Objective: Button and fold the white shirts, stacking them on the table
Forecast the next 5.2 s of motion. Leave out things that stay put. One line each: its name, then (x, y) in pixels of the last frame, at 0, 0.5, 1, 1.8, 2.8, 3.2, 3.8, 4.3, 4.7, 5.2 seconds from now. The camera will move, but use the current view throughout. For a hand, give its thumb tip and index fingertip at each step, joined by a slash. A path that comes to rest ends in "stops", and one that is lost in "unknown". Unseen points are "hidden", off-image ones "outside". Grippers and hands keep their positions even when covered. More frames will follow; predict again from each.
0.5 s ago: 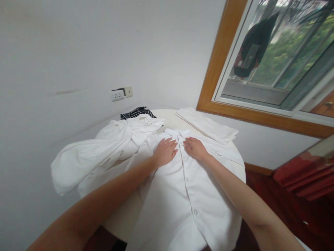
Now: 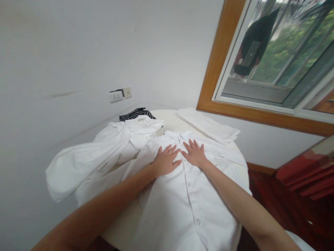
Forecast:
white button-up shirt: (187, 193) (187, 193) (187, 193) (187, 193) (190, 186) (191, 187) (198, 177) (195, 194) stops
left hand: (181, 161)/(180, 150) (178, 151)/(181, 145) (181, 153)/(181, 145) (178, 142)/(180, 136) (171, 128)/(165, 128) (169, 133)/(167, 132) (171, 124)/(170, 122) (177, 150)/(176, 145) (172, 158)/(174, 150) (164, 175)/(168, 165)
right hand: (181, 151)/(184, 143) (185, 153)/(186, 146) (185, 146)/(183, 143) (186, 143)/(187, 137) (194, 134)/(198, 134) (197, 137)/(201, 141) (207, 121)/(206, 121) (185, 153)/(185, 147) (191, 157)/(191, 147) (197, 155)/(194, 148)

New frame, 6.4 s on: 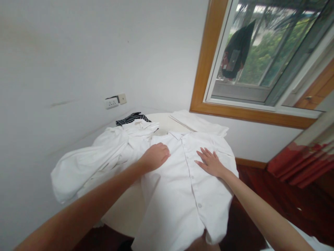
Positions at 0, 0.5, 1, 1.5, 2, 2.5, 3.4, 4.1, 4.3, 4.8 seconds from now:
white button-up shirt: (189, 184) (189, 184) (189, 184) (189, 184) (189, 184) (183, 182) (181, 173) (183, 183) stops
left hand: (170, 157)/(168, 156) (174, 164)/(172, 151) (172, 151)/(170, 143) (174, 151)/(170, 142) (172, 143)/(169, 138) (173, 143)/(172, 138) (167, 128)/(165, 127) (175, 144)/(175, 139) (176, 143)/(176, 137) (176, 145)/(178, 140)
right hand: (197, 162)/(197, 152) (200, 168)/(199, 157) (190, 151)/(192, 143) (190, 151)/(190, 145) (180, 147)/(181, 142) (193, 133)/(193, 135) (190, 132)/(187, 130) (181, 144)/(180, 140) stops

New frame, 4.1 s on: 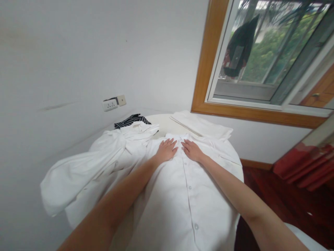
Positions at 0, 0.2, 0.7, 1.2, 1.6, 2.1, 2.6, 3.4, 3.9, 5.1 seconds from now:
left hand: (177, 147)/(177, 141) (177, 146)/(178, 140) (178, 148)/(180, 143) (168, 141)/(170, 137) (154, 140)/(152, 140) (144, 147)/(141, 147) (142, 131)/(132, 136) (140, 138)/(140, 137) (159, 145)/(160, 140) (122, 181)/(119, 181)

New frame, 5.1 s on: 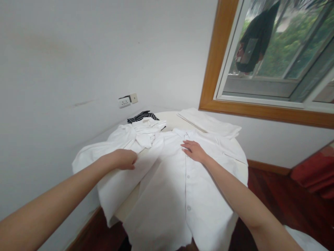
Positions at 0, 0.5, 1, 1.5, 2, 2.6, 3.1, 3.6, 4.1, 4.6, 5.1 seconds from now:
left hand: (132, 167)/(130, 167) (177, 141)/(169, 145) (164, 134)/(168, 135) (161, 137)/(163, 139) (155, 132)/(155, 135) (155, 133)/(156, 135) (146, 163)/(153, 154) (145, 157)/(149, 157) (139, 159)/(142, 159) (161, 146)/(162, 142) (160, 146)/(158, 138)
right hand: (183, 150)/(181, 146) (184, 149)/(182, 146) (187, 142)/(185, 147) (178, 170)/(173, 165) (204, 163)/(203, 165) (211, 166)/(211, 171) (215, 163)/(214, 164) (215, 162)/(221, 166) (218, 165)/(221, 167) (213, 162)/(214, 162) (200, 177)/(195, 164)

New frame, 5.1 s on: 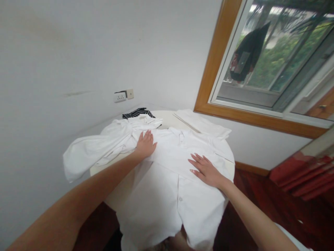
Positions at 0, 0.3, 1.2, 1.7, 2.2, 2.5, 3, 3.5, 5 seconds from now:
left hand: (156, 143)/(154, 135) (152, 134)/(151, 132) (147, 131)/(149, 129) (154, 131)/(151, 128) (150, 127)/(149, 125) (150, 126)/(149, 125) (145, 130)/(151, 131) unknown
right hand: (193, 172)/(189, 161) (192, 173)/(189, 161) (186, 174)/(184, 162) (190, 150)/(191, 144) (191, 150)/(190, 151) (190, 155)/(193, 155) (194, 152)/(195, 154) (200, 159)/(203, 161) (211, 164)/(214, 166)

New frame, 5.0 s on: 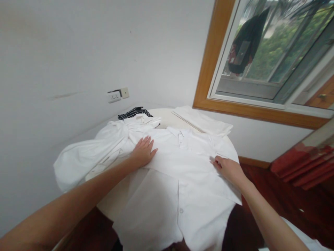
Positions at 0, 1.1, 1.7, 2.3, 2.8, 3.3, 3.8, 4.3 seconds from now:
left hand: (157, 150)/(153, 142) (175, 155)/(176, 145) unknown
right hand: (214, 163)/(216, 165) (219, 135)/(215, 135) (217, 135)/(222, 141) (197, 134)/(198, 135) (209, 137)/(209, 141) (219, 134)/(222, 140) (186, 140)/(188, 143) (213, 146)/(217, 152)

